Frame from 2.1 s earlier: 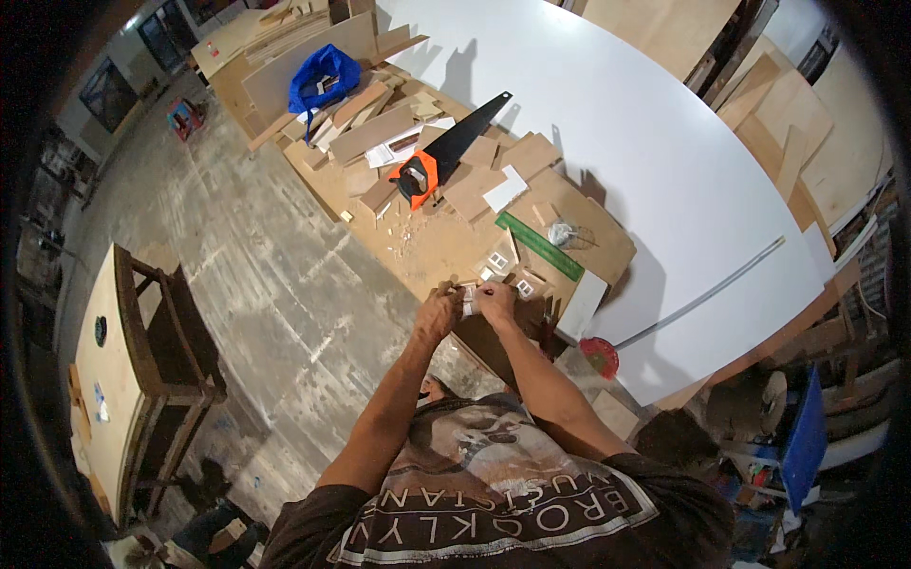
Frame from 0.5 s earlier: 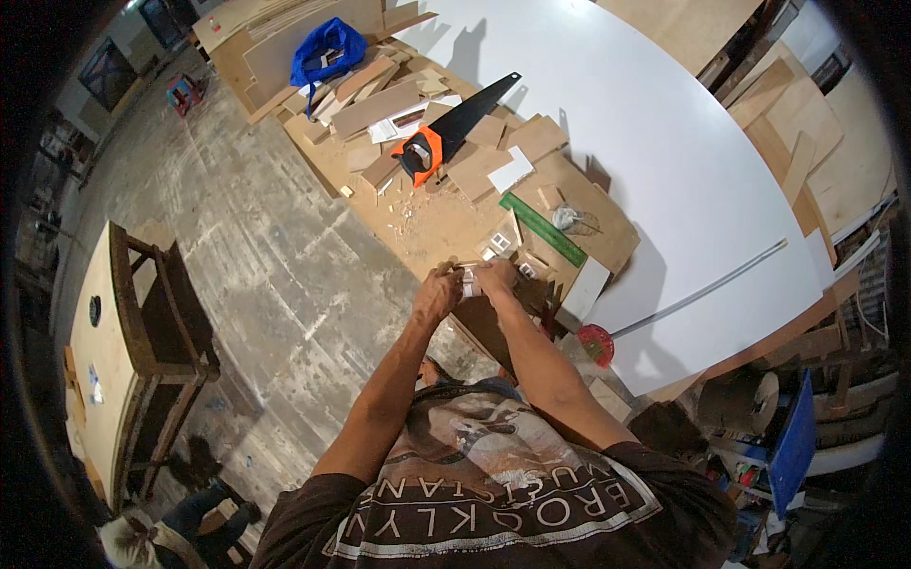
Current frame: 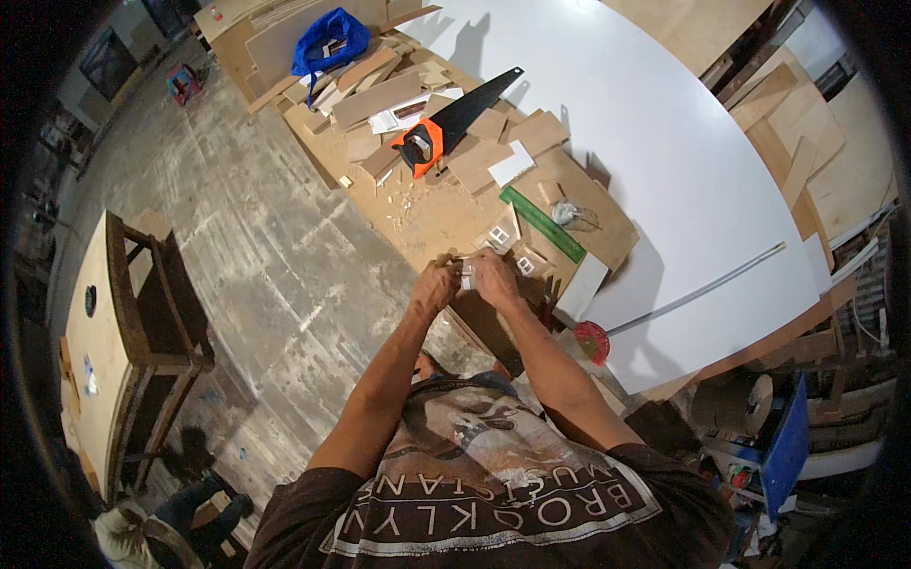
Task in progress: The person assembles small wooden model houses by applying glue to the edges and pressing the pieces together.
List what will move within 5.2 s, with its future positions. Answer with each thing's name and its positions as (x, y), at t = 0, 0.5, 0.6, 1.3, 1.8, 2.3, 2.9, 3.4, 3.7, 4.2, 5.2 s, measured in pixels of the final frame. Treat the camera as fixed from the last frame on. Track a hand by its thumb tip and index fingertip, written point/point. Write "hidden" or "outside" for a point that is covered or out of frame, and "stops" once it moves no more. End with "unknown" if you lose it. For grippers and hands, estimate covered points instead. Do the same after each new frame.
left hand: (459, 279)/(464, 266) (457, 282)/(455, 265) (458, 281)/(456, 264) (458, 282)/(462, 273) (457, 283)/(461, 275) (459, 283)/(462, 275) (458, 283)/(463, 273) (459, 283)/(463, 274) (459, 284)/(464, 277) (460, 282)/(464, 275) (435, 279)/(437, 268)
right hand: (480, 268)/(474, 262) (480, 268)/(477, 264) (479, 265)/(477, 263) (475, 264)/(477, 263) (471, 267)/(477, 263) (473, 263)/(470, 259) (473, 263)/(470, 260) (485, 260)/(485, 257) (480, 270)/(483, 267) (479, 269)/(483, 266) (521, 259)/(519, 256)

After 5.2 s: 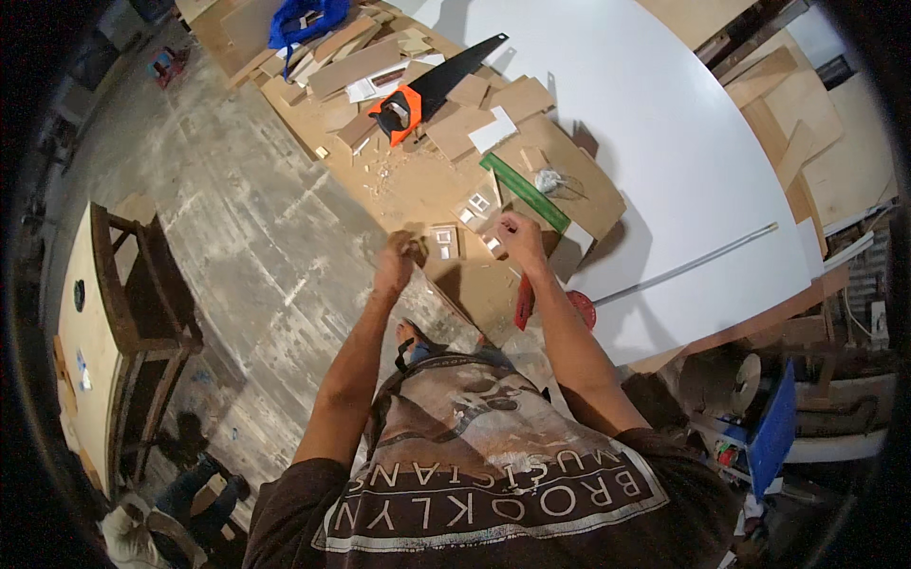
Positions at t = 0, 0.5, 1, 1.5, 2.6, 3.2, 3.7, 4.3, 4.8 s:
tiny white trim strip: hidden hidden hidden (542, 274) (495, 273) (471, 244) (448, 230) (451, 248) (498, 280)
left hand: (412, 247)/(415, 235) (370, 374)/(371, 385) (406, 419)/(404, 428) (476, 320)/(472, 321) (462, 279)/(459, 278) (481, 294)/(478, 294) (436, 318)/(436, 314) (432, 276)/(435, 272) (495, 286)/(496, 283)
right hand: (501, 227)/(500, 223) (493, 264)/(495, 263) (514, 248)/(516, 247) (540, 281)/(537, 277) (497, 284)/(493, 274) (472, 252)/(470, 240) (454, 235)/(449, 227) (456, 257)/(450, 245) (504, 285)/(497, 271)

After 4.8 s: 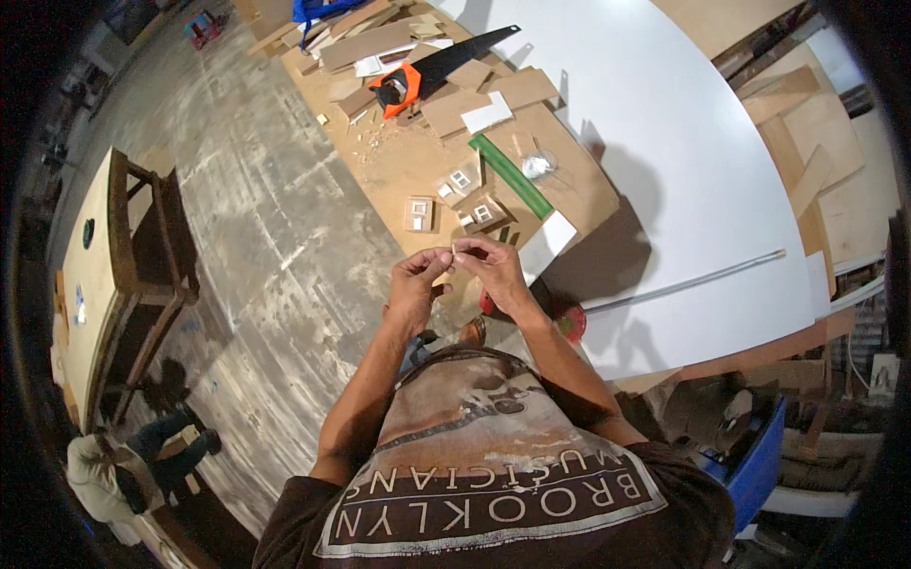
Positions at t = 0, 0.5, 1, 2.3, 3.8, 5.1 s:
tiny white trim strip: (454, 250) (479, 262) (485, 258) (458, 257) (486, 232) (470, 247)
thin glue applicator stick: hidden hidden hidden (543, 170) (521, 231) (505, 245)
left hand: (448, 255)/(452, 253) (472, 266)/(478, 271) (479, 262)/(488, 260) (448, 257)/(451, 260) (480, 246)/(481, 226) (463, 256)/(469, 238)
right hand: (460, 257)/(456, 243) (484, 272)/(479, 261) (494, 264)/(488, 258) (546, 170)/(547, 165) (548, 242)/(543, 234) (532, 257)/(530, 246)

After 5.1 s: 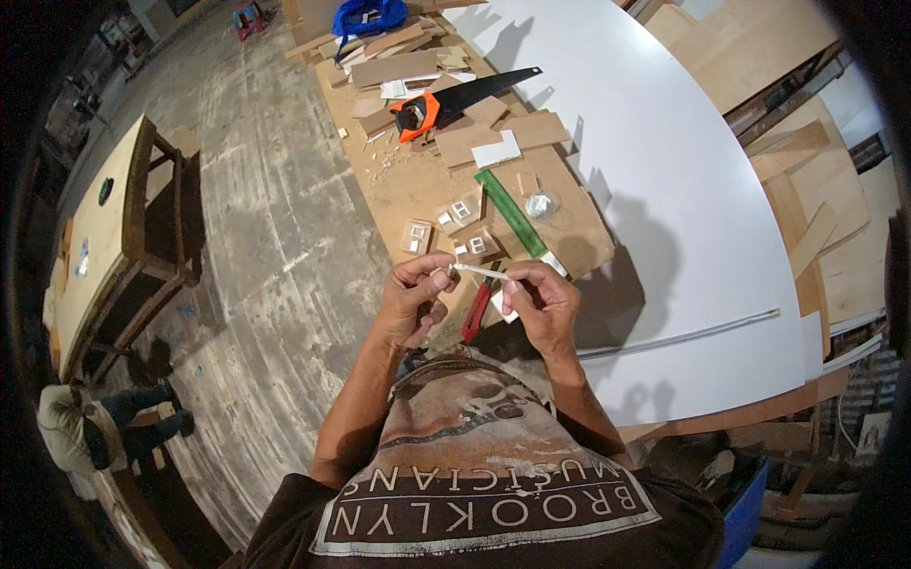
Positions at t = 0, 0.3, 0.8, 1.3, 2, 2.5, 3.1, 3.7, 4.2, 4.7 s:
tiny white trim strip: (451, 269) (447, 274) (442, 281) (438, 289) (395, 303) (400, 264) (391, 263) (383, 250) (432, 249) (430, 241)
thin glue applicator stick: (484, 272) (478, 282) (473, 290) (469, 295) (550, 200) (555, 218) stops
left hand: (443, 276)/(451, 260) (439, 279)/(448, 265) (436, 288)/(443, 271) (433, 295)/(440, 278) (390, 309)/(390, 295) (400, 275)/(399, 259) (394, 273)/(398, 258) (384, 260)/(392, 248) (391, 249)/(399, 227) (408, 258)/(414, 223)
right hand: (509, 286)/(507, 276) (504, 293)/(502, 283) (500, 302)/(498, 294) (496, 304)/(495, 298) (561, 194)/(561, 195) (434, 266)/(427, 265) (404, 266)/(397, 265) (389, 253)/(384, 254) (423, 242)/(420, 247) (432, 242)/(436, 245)

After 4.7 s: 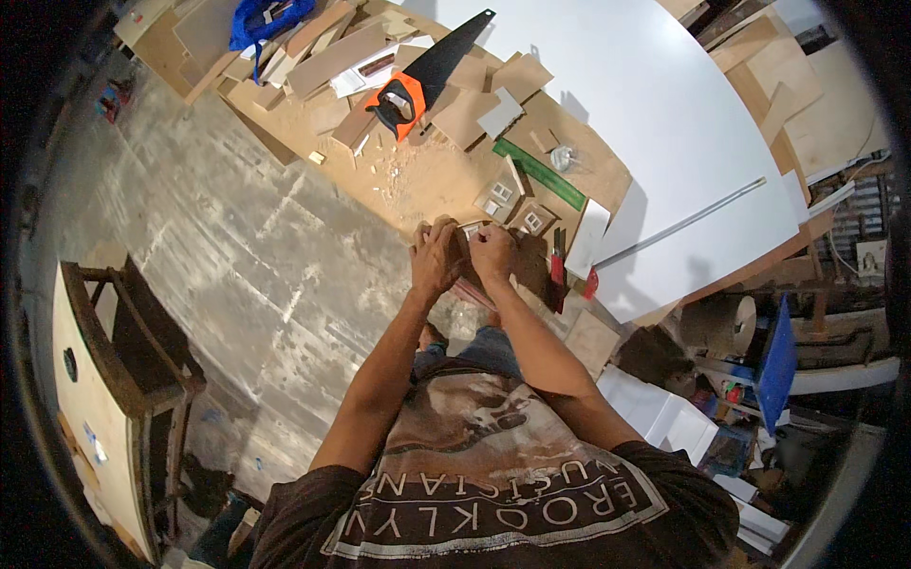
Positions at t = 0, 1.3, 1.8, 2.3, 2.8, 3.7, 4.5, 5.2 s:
left hand: (462, 261)/(455, 224) (466, 263)/(458, 224) (464, 259)/(453, 223) (465, 249)/(452, 217) stops
right hand: (475, 233)/(480, 234) (498, 238)/(496, 227) (489, 246)/(478, 238) (490, 233)/(487, 221) (480, 235)/(480, 220) stops

